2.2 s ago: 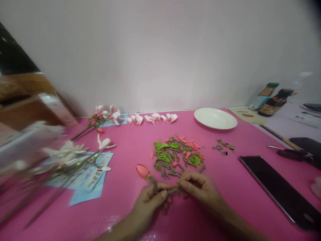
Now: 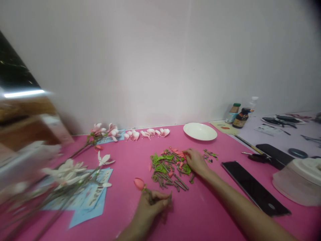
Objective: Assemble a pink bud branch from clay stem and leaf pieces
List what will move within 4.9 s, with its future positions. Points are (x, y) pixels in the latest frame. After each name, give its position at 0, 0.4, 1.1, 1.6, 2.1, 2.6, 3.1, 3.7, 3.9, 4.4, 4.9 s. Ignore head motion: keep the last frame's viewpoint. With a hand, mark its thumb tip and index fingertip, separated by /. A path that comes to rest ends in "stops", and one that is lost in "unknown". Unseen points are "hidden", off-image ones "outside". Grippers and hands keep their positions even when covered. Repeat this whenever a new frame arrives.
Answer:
left hand: (171, 199)/(170, 203) (170, 198)/(169, 201) (169, 196)/(167, 199) (169, 196)/(167, 199) (167, 196)/(167, 197) (168, 196)/(167, 197) (167, 195)/(167, 195) (166, 194)/(164, 195) (168, 196)/(163, 198) (167, 195)/(163, 199) (169, 197)/(167, 196)
right hand: (188, 154)/(183, 153) (186, 157)/(179, 158) (174, 160)/(169, 159) (170, 160)/(167, 158) (169, 158)/(167, 155) (170, 158)/(167, 153) (178, 156)/(177, 160) (165, 187)/(165, 189) (166, 192)/(168, 195) (178, 171)/(176, 178) (187, 163)/(187, 164)

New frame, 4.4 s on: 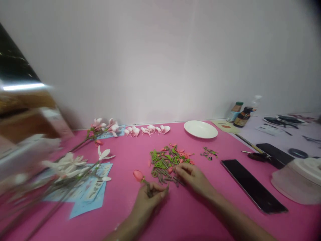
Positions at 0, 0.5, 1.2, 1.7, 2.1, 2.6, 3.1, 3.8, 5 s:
brown branch with pink bud: (147, 185) (148, 185) (149, 187) (151, 186) (154, 189) (156, 190) (157, 192) (155, 191) (148, 185)
small green calyx cap: hidden hidden (172, 181) (172, 184) (176, 190) (178, 195) (176, 198) (176, 197) (168, 179)
left hand: (167, 190)/(162, 193) (169, 192)/(166, 191) (170, 192)/(165, 198) (172, 191)/(165, 199) (173, 199)/(168, 206) (173, 204)/(169, 210) (173, 205)/(170, 210) (173, 201)/(169, 211) (167, 192)/(166, 188)
right hand: (178, 167)/(176, 174) (187, 159)/(187, 161) (174, 181)/(172, 181) (174, 184)/(172, 185) (177, 191)/(174, 190) (178, 197)/(177, 195) (177, 198)/(176, 198) (177, 197)/(174, 194) (179, 168)/(177, 171)

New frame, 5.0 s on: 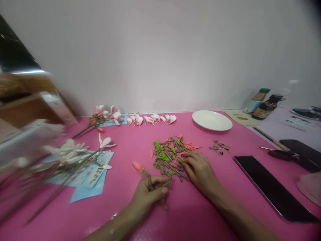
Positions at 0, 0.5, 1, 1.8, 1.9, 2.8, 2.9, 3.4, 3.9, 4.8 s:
brown branch with pink bud: (148, 178) (151, 179) (152, 179) (152, 180) (152, 180) (152, 180) (152, 180) (152, 180) (152, 180) (151, 186)
small green calyx cap: (171, 173) (176, 183) (176, 185) (176, 186) (175, 186) (175, 186) (175, 186) (175, 186) (175, 186) hidden
green ring-shaped sepal piece: (181, 161) (178, 176) (178, 179) (177, 180) (177, 179) (177, 180) (177, 180) (177, 181) (176, 181) (178, 183)
left hand: (169, 189)/(168, 182) (173, 191)/(168, 195) (174, 193)/(169, 198) (174, 194)/(167, 200) (174, 193)/(167, 199) (174, 192)/(167, 198) (174, 192)/(167, 199) (175, 192)/(168, 200) (174, 190)/(167, 198) (174, 191)/(169, 191)
right hand: (184, 162)/(182, 165) (183, 177)/(185, 182) (182, 182)/(183, 183) (181, 184)/(181, 184) (181, 184)/(180, 183) (181, 184)/(177, 181) (180, 185)/(177, 181) (181, 185)/(177, 183) (180, 184)/(174, 182) (181, 185)/(176, 179)

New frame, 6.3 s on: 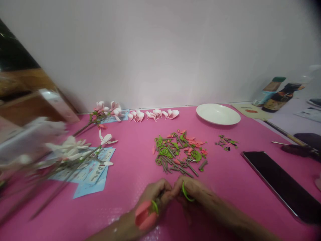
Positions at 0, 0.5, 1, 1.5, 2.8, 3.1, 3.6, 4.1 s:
brown branch with pink bud: (159, 203) (158, 199) (153, 208) (156, 207) (146, 179) (147, 181) (149, 183) (150, 186)
green ring-shaped sepal piece: (187, 191) (187, 188) (187, 196) (186, 192) (173, 171) (174, 174) (178, 179) (181, 185)
left hand: (172, 191)/(170, 201) (170, 191)/(170, 199) (173, 191)/(170, 200) (174, 193)/(170, 200) (168, 185)/(170, 180) (171, 189)/(171, 185) (175, 194)/(174, 188) (177, 198)/(177, 193)
right hand: (184, 181)/(181, 200) (187, 175)/(177, 196) (188, 187)/(184, 208) (186, 185)/(185, 203) (188, 162)/(190, 164) (188, 163)/(188, 164) (188, 161)/(190, 164) (189, 160)/(188, 163)

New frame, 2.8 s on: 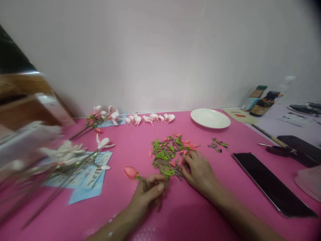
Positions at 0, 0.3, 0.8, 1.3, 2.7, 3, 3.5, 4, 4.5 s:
brown branch with pink bud: (143, 181) (144, 183) (146, 185) (147, 187) (148, 190) (148, 190) (150, 191) stops
green ring-shaped sepal piece: (169, 172) (170, 175) (173, 180) (176, 185) (176, 189) stops
left hand: (164, 185)/(166, 181) (167, 189)/(167, 186) (170, 194)/(170, 188) (173, 197)/(173, 193) (173, 197)/(174, 195) (174, 200)/(176, 198) stops
right hand: (184, 164)/(185, 166) (183, 165)/(183, 166) (183, 163)/(185, 166) (184, 162)/(184, 165) (185, 182)/(187, 183) (183, 186)/(183, 189) (181, 186)/(184, 191) (180, 186)/(182, 187) (180, 186)/(184, 192)

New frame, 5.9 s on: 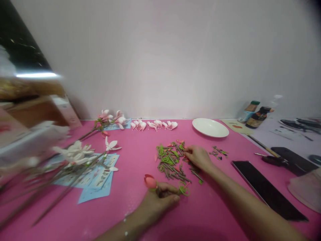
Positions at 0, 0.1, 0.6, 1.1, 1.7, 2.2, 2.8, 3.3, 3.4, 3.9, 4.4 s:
brown branch with pink bud: (159, 190) (158, 190) (156, 189) (158, 190) (158, 190) (159, 195) (161, 197) (157, 189) stops
green ring-shaped sepal piece: (183, 191) (183, 190) (182, 187) (183, 189) (184, 190) (188, 200) (191, 206) (184, 189) (184, 187) stops
thin pink stamen pin: (188, 186) (187, 186) (185, 182) (186, 185) (186, 186) (192, 198) (196, 204) (187, 184) (186, 181) stops
small green bud piece: hidden hidden (185, 168) (188, 160) hidden hidden hidden hidden hidden hidden hidden
small green collar piece: hidden hidden hidden hidden hidden hidden hidden (184, 168) (187, 172) (189, 173) (188, 174)
left hand: (180, 197)/(179, 194) (180, 197)/(179, 194) (180, 196)/(179, 195) (182, 197)/(180, 197) (181, 198)/(181, 196) (183, 207)/(184, 204) (187, 215)/(187, 210) (182, 201)/(181, 195) (182, 202)/(180, 194) (181, 197)/(179, 196) (182, 198)/(179, 197)
right hand: (185, 153)/(185, 156) (184, 151)/(185, 155) (188, 167)/(187, 166) (190, 165)/(190, 163) (192, 159)/(191, 155) (189, 167)/(185, 166) (162, 166)/(161, 170) (185, 169)/(184, 169) (188, 171)/(186, 172) (191, 176)/(189, 173) (193, 177)/(188, 174)

